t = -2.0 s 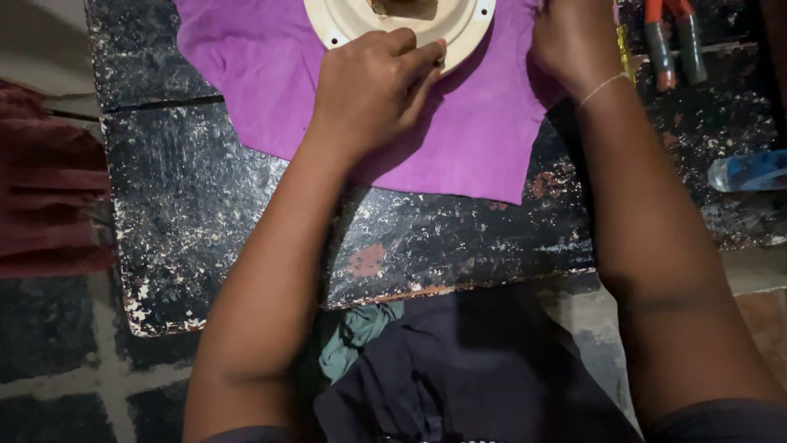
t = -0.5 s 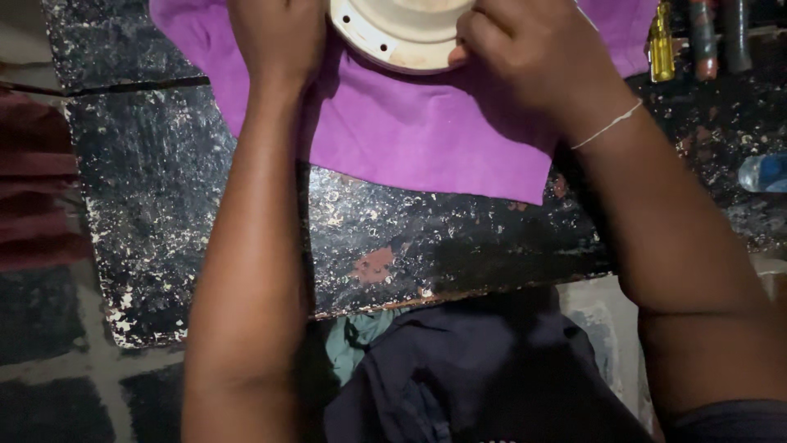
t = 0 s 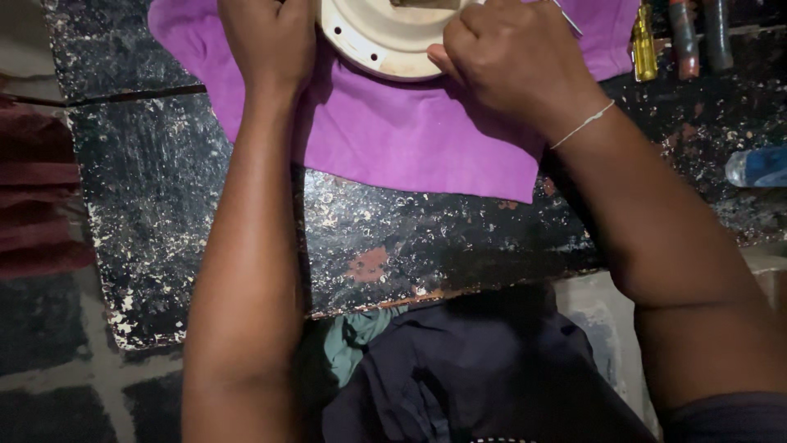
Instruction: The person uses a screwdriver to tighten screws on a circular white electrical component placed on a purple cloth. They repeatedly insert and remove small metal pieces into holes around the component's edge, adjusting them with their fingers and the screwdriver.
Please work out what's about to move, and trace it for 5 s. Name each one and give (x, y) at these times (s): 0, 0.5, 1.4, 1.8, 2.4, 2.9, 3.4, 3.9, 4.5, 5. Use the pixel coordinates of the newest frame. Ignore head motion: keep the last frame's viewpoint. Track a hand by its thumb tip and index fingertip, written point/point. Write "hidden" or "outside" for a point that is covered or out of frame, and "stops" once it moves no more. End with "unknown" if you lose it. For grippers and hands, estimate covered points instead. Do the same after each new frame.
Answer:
right hand: (437, 54)/(470, 54) (461, 70)/(456, 40) (461, 58)/(454, 39) (472, 59)/(460, 42) (465, 69)/(467, 43) (438, 69)/(478, 43) (456, 74)/(452, 46) (465, 45)/(465, 34) (466, 65)/(464, 42) (475, 57)/(465, 47)

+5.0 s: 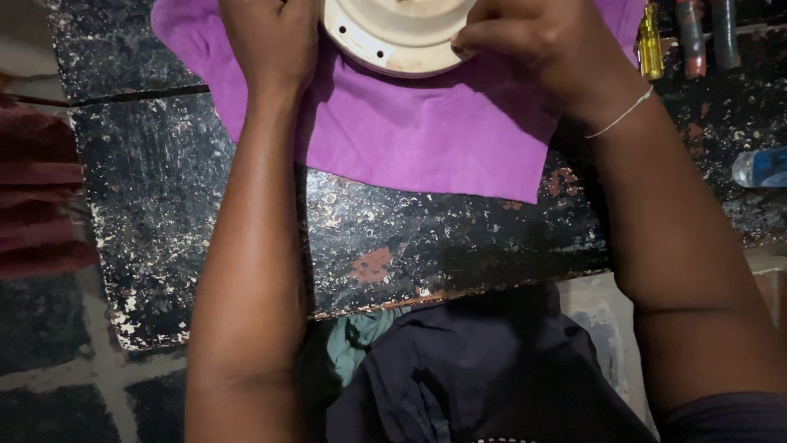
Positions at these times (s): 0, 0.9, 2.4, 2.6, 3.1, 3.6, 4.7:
right hand: (482, 55)/(472, 44) (481, 55)/(466, 47) (477, 49)/(464, 39) (479, 47)/(464, 39) (474, 49)/(466, 35) (467, 52)/(469, 34) (471, 59)/(466, 39)

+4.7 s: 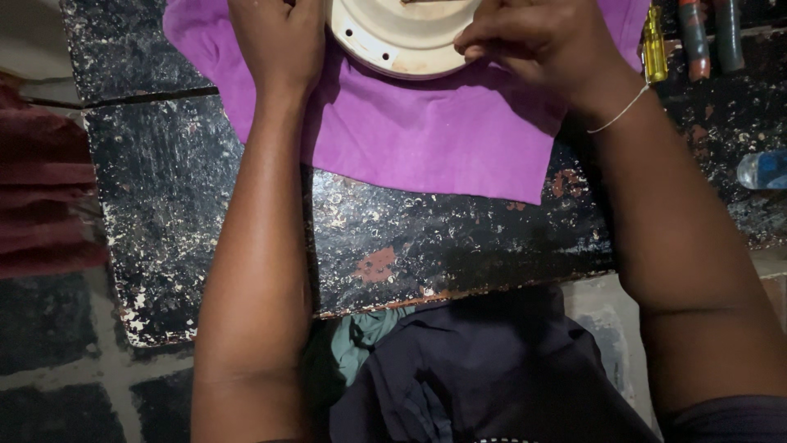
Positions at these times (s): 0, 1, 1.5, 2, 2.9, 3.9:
right hand: (473, 61)/(468, 42) (469, 77)/(467, 50) (473, 64)/(472, 43) (471, 66)/(474, 41) (470, 64)/(473, 42) (467, 74)/(468, 51)

